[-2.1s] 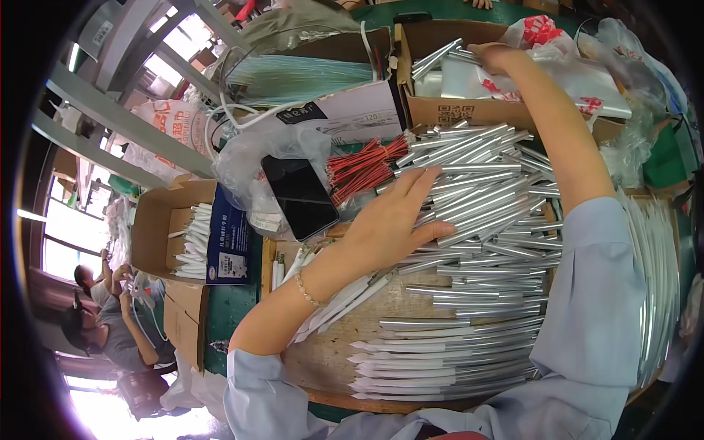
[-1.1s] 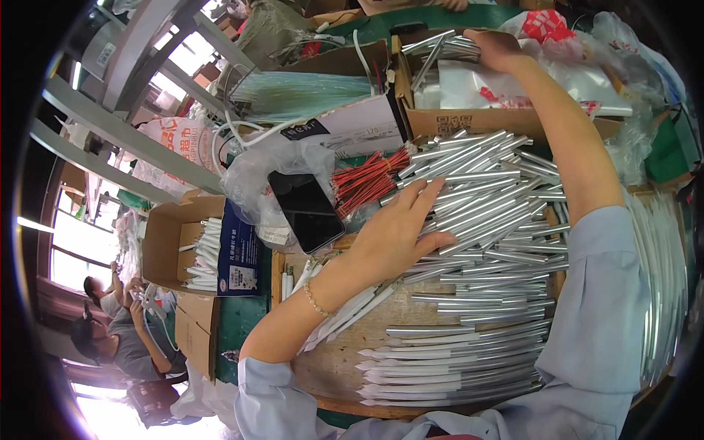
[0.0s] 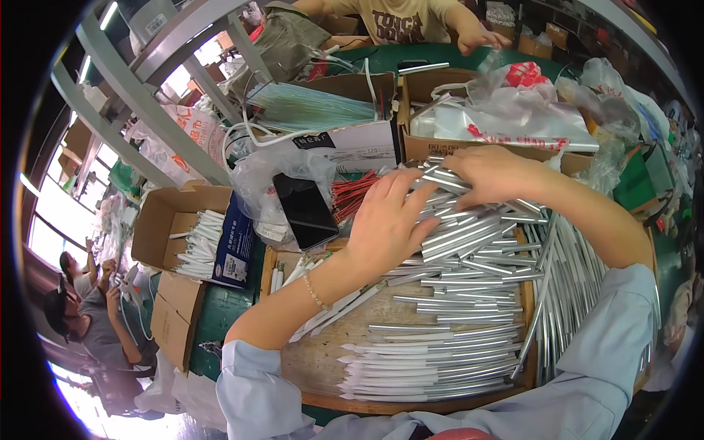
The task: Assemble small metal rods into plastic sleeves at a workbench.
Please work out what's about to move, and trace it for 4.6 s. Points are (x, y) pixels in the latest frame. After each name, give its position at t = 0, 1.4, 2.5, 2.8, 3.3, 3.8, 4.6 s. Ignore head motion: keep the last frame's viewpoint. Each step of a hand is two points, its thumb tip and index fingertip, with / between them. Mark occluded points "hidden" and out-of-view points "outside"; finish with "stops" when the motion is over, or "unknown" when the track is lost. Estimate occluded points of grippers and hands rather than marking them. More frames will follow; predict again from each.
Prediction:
small bunch of silver metal tubes: hidden hidden (407, 61) (415, 62) (443, 178) hidden hidden
silver metal tube: hidden hidden hidden hidden hidden (516, 331) (530, 304)
left hand: (432, 221)/(433, 186) (430, 222)/(427, 195) (473, 273)/(482, 237) (455, 250)/(459, 229) (392, 269)/(391, 245) (364, 411)/(373, 395) (379, 428)/(379, 418)
right hand: (460, 205)/(447, 170) (482, 109)/(482, 106) (419, 64)/(417, 57) (434, 76)/(435, 61) (460, 201)/(450, 168) (536, 338)/(537, 323) (544, 315)/(555, 306)

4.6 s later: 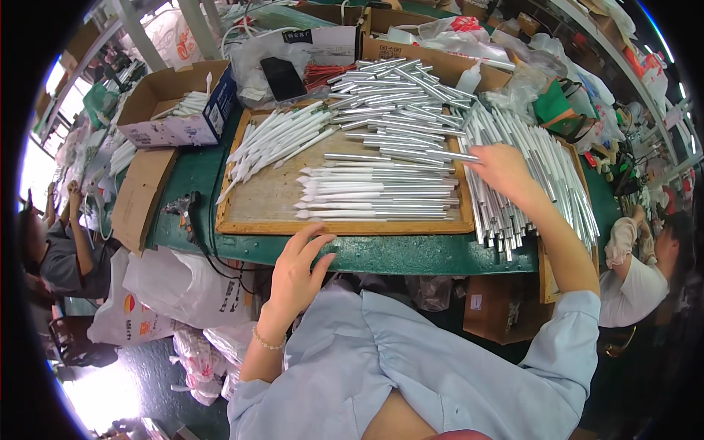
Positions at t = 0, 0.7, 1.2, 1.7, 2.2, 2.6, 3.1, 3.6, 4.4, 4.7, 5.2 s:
silver metal tube: (455, 156) (532, 172) (465, 123) (467, 119) (484, 87) (414, 164) (417, 193) (395, 230) (385, 246) (387, 248) (400, 254)
white flame-tipped plastic sleeve: hidden hidden hidden hidden hidden hidden (283, 119) (326, 243) (327, 259) (328, 255) (332, 242)
left hand: (329, 257)/(330, 238) (323, 233)/(328, 223) (323, 226)/(325, 216) (325, 227)/(326, 218) (315, 206)/(315, 193) (334, 137)/(330, 132) (316, 128)/(315, 113) (351, 239)/(351, 227) (362, 261)/(366, 251) (354, 263)/(352, 256) (368, 256)/(362, 249)
right hand: (469, 165)/(478, 161) (538, 184)/(541, 173) (482, 123)/(472, 117) (480, 117)/(471, 113) (494, 103)/(492, 91) (402, 186)/(404, 164) (423, 205)/(422, 195) (398, 237)/(397, 221) (401, 250)/(385, 235) (403, 253)/(389, 239) (396, 275)/(392, 260)

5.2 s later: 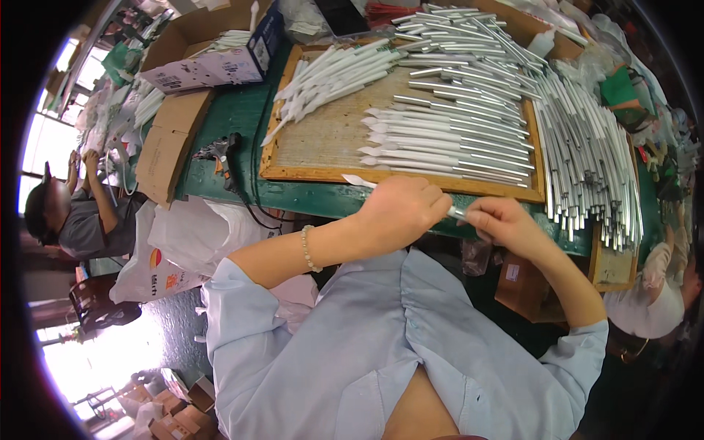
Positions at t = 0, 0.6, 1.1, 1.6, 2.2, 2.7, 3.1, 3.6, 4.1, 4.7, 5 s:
silver metal tube: (473, 218) (471, 218) (476, 206) (474, 207) (482, 196) (488, 180) (483, 162) hidden hidden hidden hidden
white flame-tipped plastic sleeve: (401, 196) (398, 198) (401, 179) (404, 182) (408, 174) (411, 161) (406, 153) hidden hidden hidden hidden
white flame-tipped plastic sleeve: (253, 20) (253, 20) (253, 20) (253, 20) (253, 20) (253, 20) (253, 20) (253, 20) (210, 37) hidden hidden
left hand: (442, 216)/(436, 207) (436, 217)/(431, 209) (444, 204)/(449, 187) (433, 204)/(438, 192) (425, 198)/(437, 181) (452, 183)/(447, 168) (440, 169)/(441, 156) (257, 5)/outside (209, 23)/(211, 34) (191, 62)/(190, 62) (191, 64)/(190, 57)
right hand: (467, 240)/(462, 222) (469, 230)/(469, 221) (474, 216)/(475, 200) (472, 210)/(467, 208) (482, 196)/(486, 182) (478, 186)/(479, 171) (478, 170)/(476, 153) (486, 141)/(483, 128) (445, 108)/(437, 87) (287, 17)/(283, 13) (232, 34)/(236, 30)

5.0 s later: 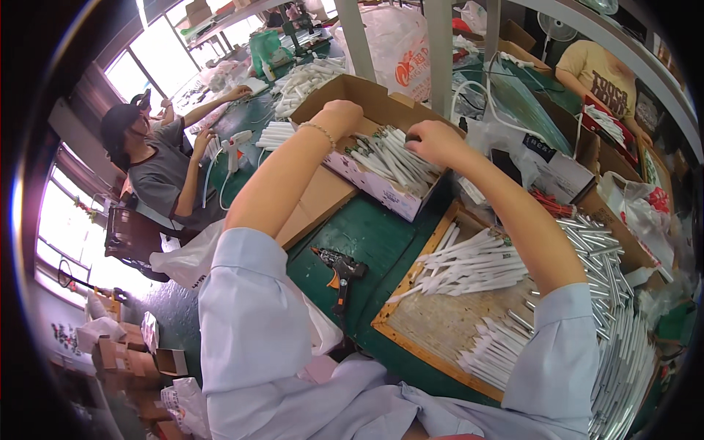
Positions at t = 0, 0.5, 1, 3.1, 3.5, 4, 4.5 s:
large bundle of white plastic sleeves: (394, 159) (379, 154) (381, 152) (398, 169) stops
left hand: (347, 136)/(348, 125) (358, 124)/(357, 124) (369, 110)/(375, 105) (376, 167)/(351, 170) (371, 190)/(350, 188) (378, 191)/(353, 189) (368, 189)/(355, 194)
right hand: (405, 144)/(409, 137) (384, 168)/(397, 162) (389, 180)/(398, 173) (387, 175)/(407, 159) (379, 160)/(403, 158) (375, 162)/(390, 148) (373, 158)/(387, 147)

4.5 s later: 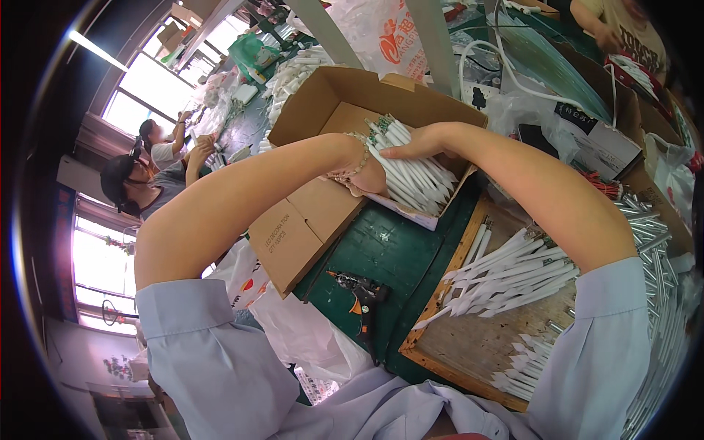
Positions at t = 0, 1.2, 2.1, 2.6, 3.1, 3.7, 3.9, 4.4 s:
large bundle of white plastic sleeves: (409, 166) (399, 167) (387, 127) (472, 162) (514, 288) (507, 291) stops
handful of white plastic sleeves: hidden hidden hidden hidden (389, 160) (389, 160) (389, 160) (399, 180)
left hand: (378, 199)/(365, 206) (400, 192)/(376, 193) (369, 138)/(375, 151) (451, 170)/(445, 160) (504, 283)/(499, 261) (454, 193)/(458, 176) (378, 130)/(383, 109) (361, 185)/(409, 146)
right hand: (378, 159)/(396, 136) (385, 173)/(389, 179) (366, 128)/(369, 121) (447, 152)/(465, 112) (510, 282)/(505, 268) (505, 329)/(499, 318) (511, 351)/(508, 332) (562, 348)/(555, 322)

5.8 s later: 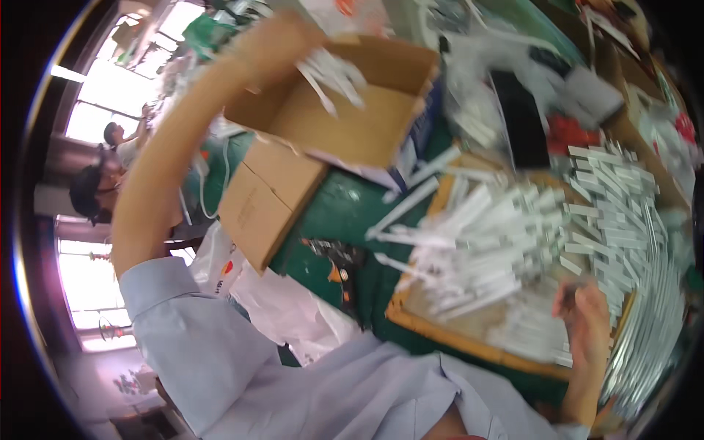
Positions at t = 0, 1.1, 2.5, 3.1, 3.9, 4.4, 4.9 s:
handful of white plastic sleeves: (328, 73) (447, 234) hidden hidden hidden hidden hidden
bunch of assembled white-and-silver sticks: (537, 330) (537, 330) (550, 322) (418, 39) (347, 100) (338, 136) (338, 136)
left hand: (290, 54)/(299, 50) (464, 225)/(498, 244) (435, 344)/(449, 337) (439, 333)/(448, 334) (439, 332)/(446, 333) (436, 331)/(447, 333) (433, 328)/(442, 329)
right hand: (578, 291)/(563, 281) (546, 358)/(576, 311) (555, 346)/(557, 311) (300, 7)/outside (333, 103)/(324, 65) (551, 349)/(564, 311) (550, 342)/(578, 292)

